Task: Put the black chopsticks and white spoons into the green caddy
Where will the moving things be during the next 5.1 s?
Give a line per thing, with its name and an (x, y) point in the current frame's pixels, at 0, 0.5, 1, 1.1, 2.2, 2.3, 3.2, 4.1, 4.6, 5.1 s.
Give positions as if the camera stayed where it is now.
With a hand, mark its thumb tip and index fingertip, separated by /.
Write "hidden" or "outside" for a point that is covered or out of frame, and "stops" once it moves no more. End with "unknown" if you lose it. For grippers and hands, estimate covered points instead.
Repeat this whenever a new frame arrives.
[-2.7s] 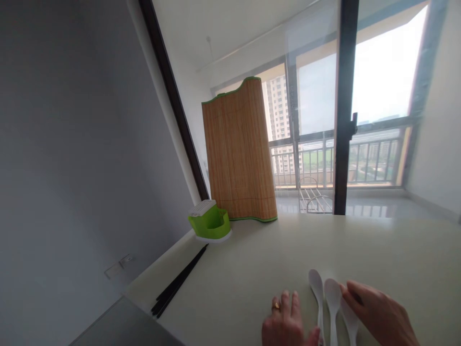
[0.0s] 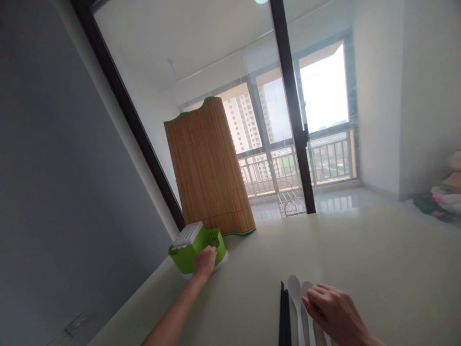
green utensil caddy: (194, 253) (273, 243) (295, 241) (298, 243) stops
pair of black chopsticks: (282, 315) (282, 315) (282, 315) (282, 315) (240, 328) (242, 322) (249, 261) (268, 282) (243, 223) (278, 219)
left hand: (214, 251)/(216, 254) (300, 245)/(301, 246) (331, 255)/(332, 249) (301, 264)/(301, 260) (259, 303)/(265, 301) (257, 295)/(263, 296) (255, 254)/(257, 253) (271, 279)/(276, 273) (250, 224)/(254, 221) (280, 220)/(281, 221)
right hand: (304, 297)/(315, 310) (305, 300)/(312, 313) (310, 303)/(309, 308) (308, 302)/(311, 311) (303, 304)/(311, 315) (303, 304)/(311, 316) (306, 299)/(306, 304) (279, 311)/(274, 311) (289, 291)/(284, 291) (287, 292)/(283, 292)

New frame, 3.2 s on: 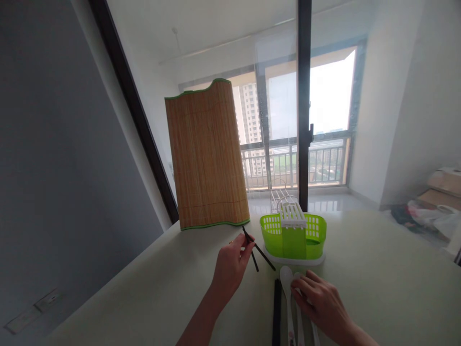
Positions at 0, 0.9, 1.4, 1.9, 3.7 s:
pair of black chopsticks: (253, 248) (265, 270) (248, 210) (277, 213) (278, 213)
pair of black chopsticks: (276, 313) (276, 313) (276, 313) (276, 313) (251, 281)
left hand: (254, 243)/(255, 243) (268, 268)/(273, 262) (253, 214)/(256, 211) (277, 214)/(278, 215) (255, 279)/(258, 276)
right hand: (296, 289)/(295, 293) (269, 299)/(264, 298) (280, 281)/(275, 280) (278, 282)/(273, 282) (279, 284)/(281, 290)

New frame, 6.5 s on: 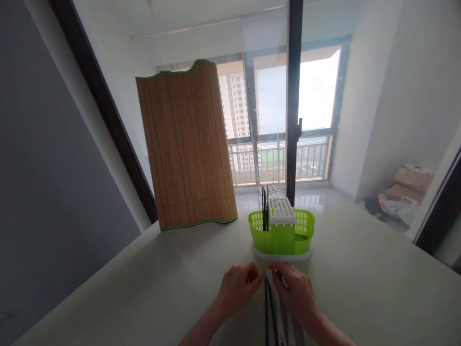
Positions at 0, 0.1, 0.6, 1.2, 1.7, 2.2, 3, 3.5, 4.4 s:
pair of black chopsticks: (270, 311) (270, 311) (240, 290) (233, 250) (254, 269) (261, 272) (260, 207) stops
white spoon: (277, 306) (277, 306) (277, 306) (277, 306) (277, 306) (277, 306) hidden hidden (271, 284)
left hand: (260, 274)/(257, 279) (265, 296)/(259, 302) (240, 290)/(243, 287) (236, 254)/(237, 252) (255, 272)/(257, 273) (261, 280)/(264, 279) (262, 206)/(261, 207) (261, 210)/(260, 204) (266, 260)/(267, 264)
right hand: (276, 273)/(269, 270) (275, 274)/(269, 271) (271, 284)/(262, 282) (265, 295)/(256, 285) (260, 294)/(255, 295) (259, 294)/(255, 293) (269, 283)/(262, 281) (271, 282)/(264, 282) (275, 268)/(277, 271)

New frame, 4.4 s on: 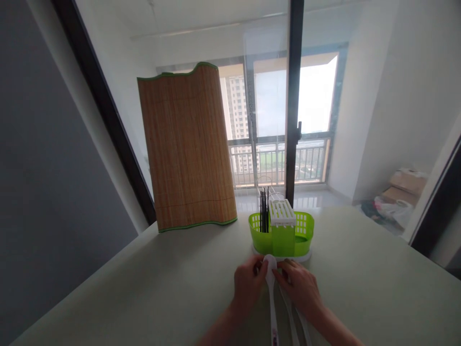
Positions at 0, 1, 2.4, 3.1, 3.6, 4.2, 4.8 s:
white spoon: (272, 286) (249, 226) (257, 217) stops
white spoon: (290, 312) (290, 312) (290, 312) (284, 284) (280, 280) (267, 209) (264, 212)
left hand: (266, 262)/(267, 267) (235, 215)/(231, 214) (267, 265)/(268, 261) (272, 274)/(277, 272) (280, 284)/(279, 295) (263, 266)/(268, 267) (273, 275)/(278, 274)
right hand: (275, 271)/(277, 274) (271, 282)/(264, 274) (286, 272)/(286, 275) (288, 262)/(282, 257) (288, 264)/(280, 256) (280, 195)/(282, 197) (261, 205)/(264, 209)

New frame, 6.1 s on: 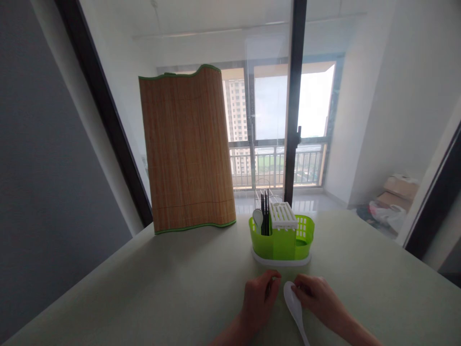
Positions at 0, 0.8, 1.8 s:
white spoon: (295, 307) (291, 293) (259, 219)
left hand: (278, 280)/(281, 281) (281, 289)/(282, 283) (254, 211)/(251, 212)
right hand: (294, 286)/(299, 298) (298, 284)/(292, 278) (295, 286)/(288, 282)

